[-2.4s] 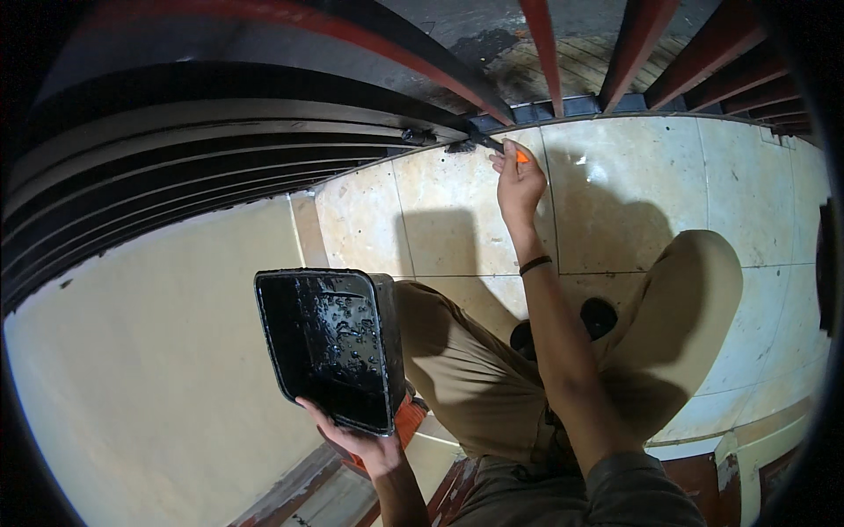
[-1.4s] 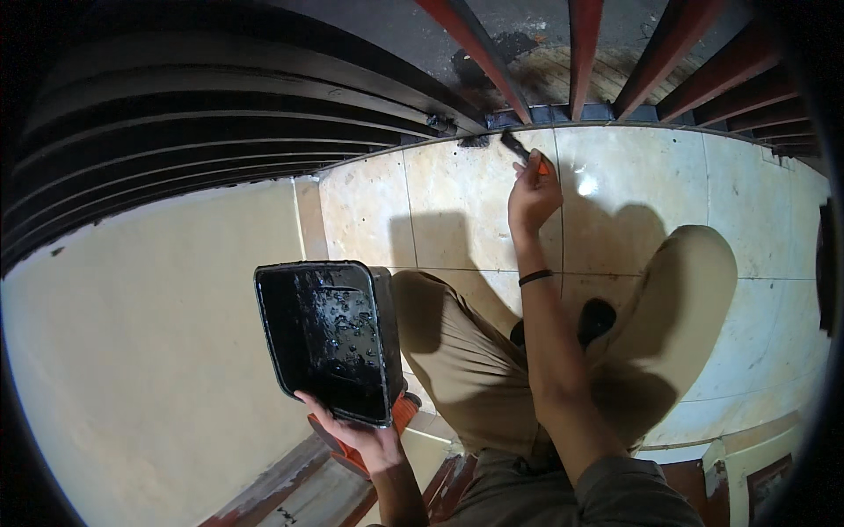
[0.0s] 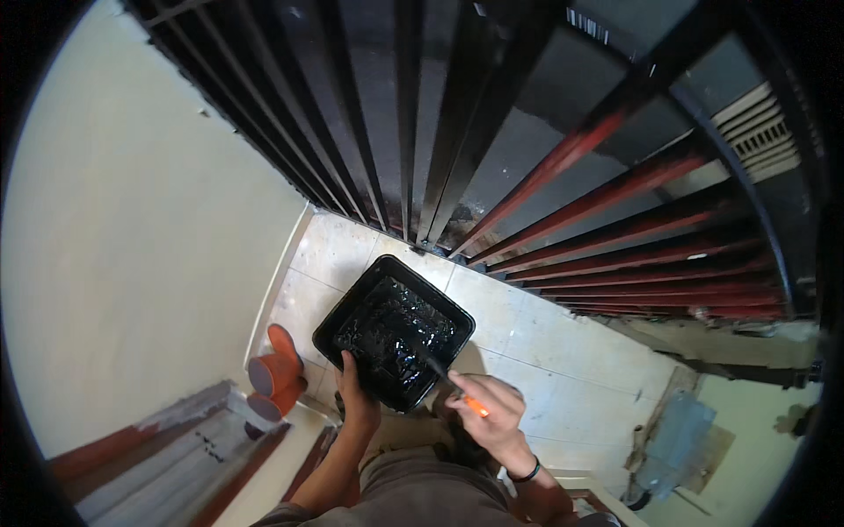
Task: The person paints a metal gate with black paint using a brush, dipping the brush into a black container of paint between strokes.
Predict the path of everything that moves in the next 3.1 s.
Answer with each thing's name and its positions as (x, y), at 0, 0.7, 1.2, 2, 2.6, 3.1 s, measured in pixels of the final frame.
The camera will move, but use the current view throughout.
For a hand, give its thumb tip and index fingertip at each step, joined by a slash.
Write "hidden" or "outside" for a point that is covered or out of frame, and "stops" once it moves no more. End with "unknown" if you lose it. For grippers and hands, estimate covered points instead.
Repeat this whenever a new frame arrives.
black square paint container: (393, 332) (217, 363) (222, 392) (531, 499) (653, 474) (720, 411)
paintbrush with orange-tipped handle: (450, 381) (204, 479) (206, 501) outside (622, 515) (696, 460)
left hand: (343, 354)/(355, 337) (159, 383)/(189, 354) (157, 392)/(195, 367) (444, 526)/(491, 485) (633, 484)/(636, 455) (721, 400)/(712, 379)
right hand: (448, 398)/(456, 371) (224, 507)/(207, 493) (224, 518)/(207, 504) outside outside unknown

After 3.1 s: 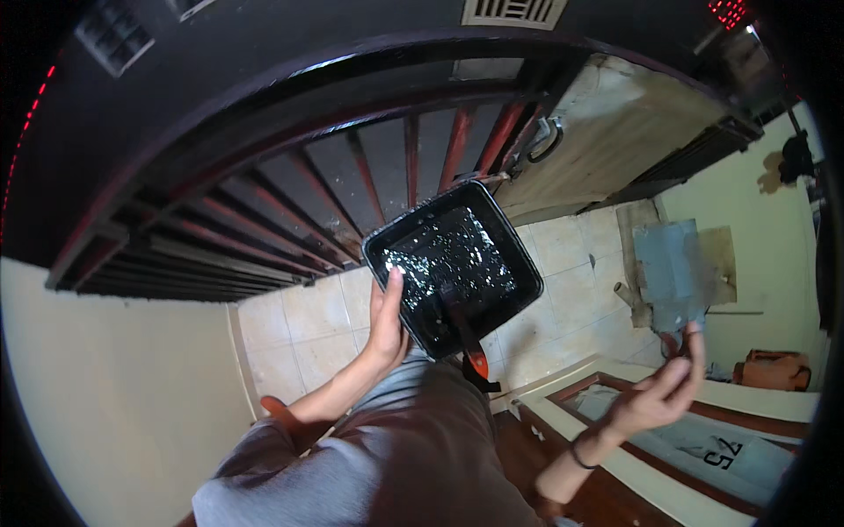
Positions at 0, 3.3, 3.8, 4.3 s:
black square paint container: (452, 270) (573, 219) (558, 215) (475, 300)
paintbrush with orange-tipped handle: (464, 332) (588, 252) (569, 256) (507, 359)
right hand: (684, 361)/(701, 334) (642, 244)/(617, 249) (631, 243)/(604, 236) (566, 280)/(545, 254)

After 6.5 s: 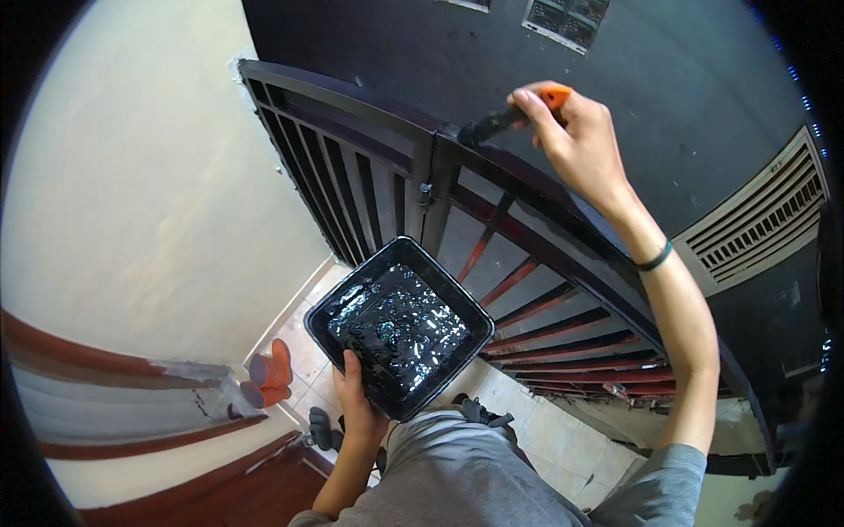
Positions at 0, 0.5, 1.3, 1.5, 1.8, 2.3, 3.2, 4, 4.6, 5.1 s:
black square paint container: (398, 328) (370, 316) (346, 322) (354, 316) (359, 308) (344, 288) (368, 283) (391, 280) (345, 296) (332, 286)
paintbrush with orange-tipped handle: (512, 115) (494, 86) (469, 108) (525, 205) (426, 342) (407, 379) (511, 317) (644, 215) (595, 164) (655, 221)
left hand: (345, 349)/(357, 327) (311, 343)/(337, 319) (292, 352)/(314, 329) (299, 348)/(313, 326) (295, 348)/(326, 315) (286, 370)/(308, 313) (303, 355)/(322, 302) (321, 326)/(343, 295) (273, 342)/(300, 304) (265, 322)/(298, 286)
right hand: (530, 99)/(523, 101) (485, 68)/(503, 85) (468, 92)/(483, 97) (525, 173)/(521, 181) (426, 339)/(427, 329) (399, 397)/(394, 371) (520, 317)/(518, 306) (690, 217)/(664, 215) (610, 151)/(603, 152) (655, 196)/(662, 216)

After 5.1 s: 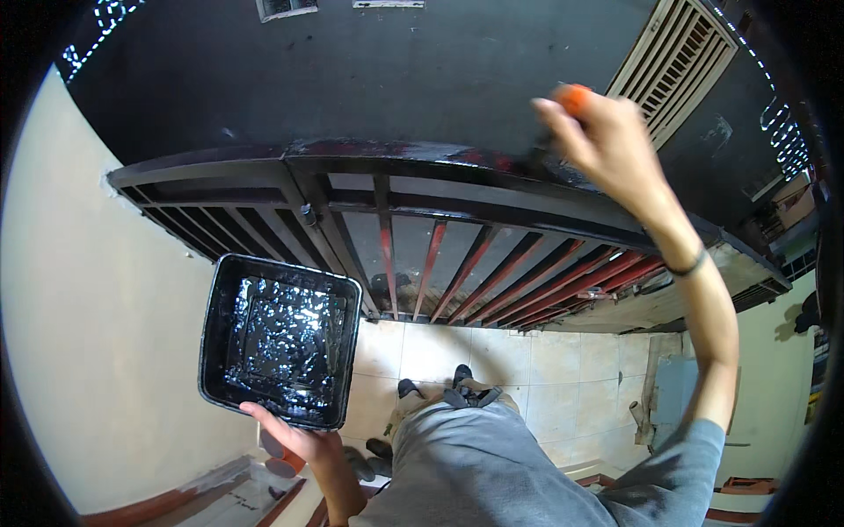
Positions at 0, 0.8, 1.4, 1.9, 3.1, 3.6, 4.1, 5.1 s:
black square paint container: (281, 341) (260, 350) (246, 356) (257, 346) (271, 349) (273, 349) (274, 347) (291, 351)
paintbrush with orange-tipped handle: (557, 129) (372, 92) (404, 105) (468, 107) (307, 76) (355, 58) (383, 58) (565, 159)
right hand: (544, 105)/(562, 121) (366, 72)/(391, 82) (410, 81)/(424, 86) (469, 85)/(480, 92) (296, 61)/(319, 66) (326, 38)/(346, 46) (376, 39)/(397, 49) (555, 114)/(574, 135)

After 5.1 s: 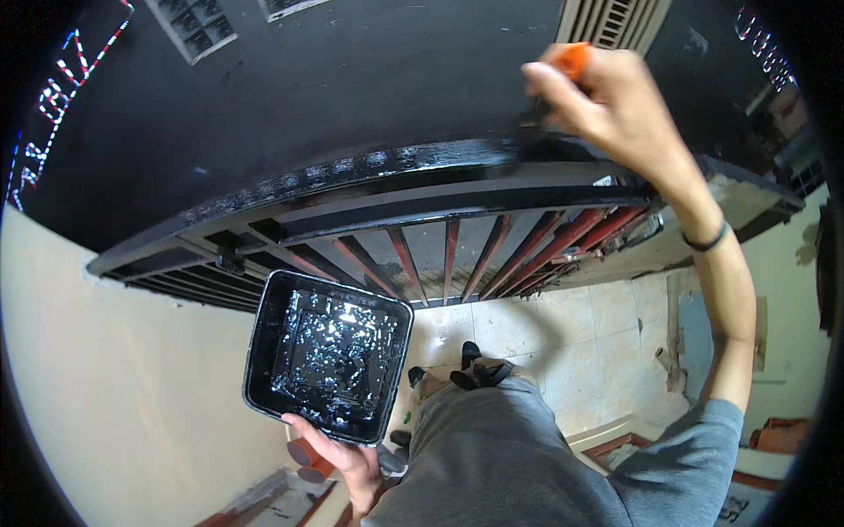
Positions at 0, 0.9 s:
paintbrush with orange-tipped handle: (543, 103) (405, 315)
left hand: (285, 418)/(298, 372) (301, 432)/(306, 389)
right hand: (530, 69)/(544, 85) (398, 308)/(400, 301)

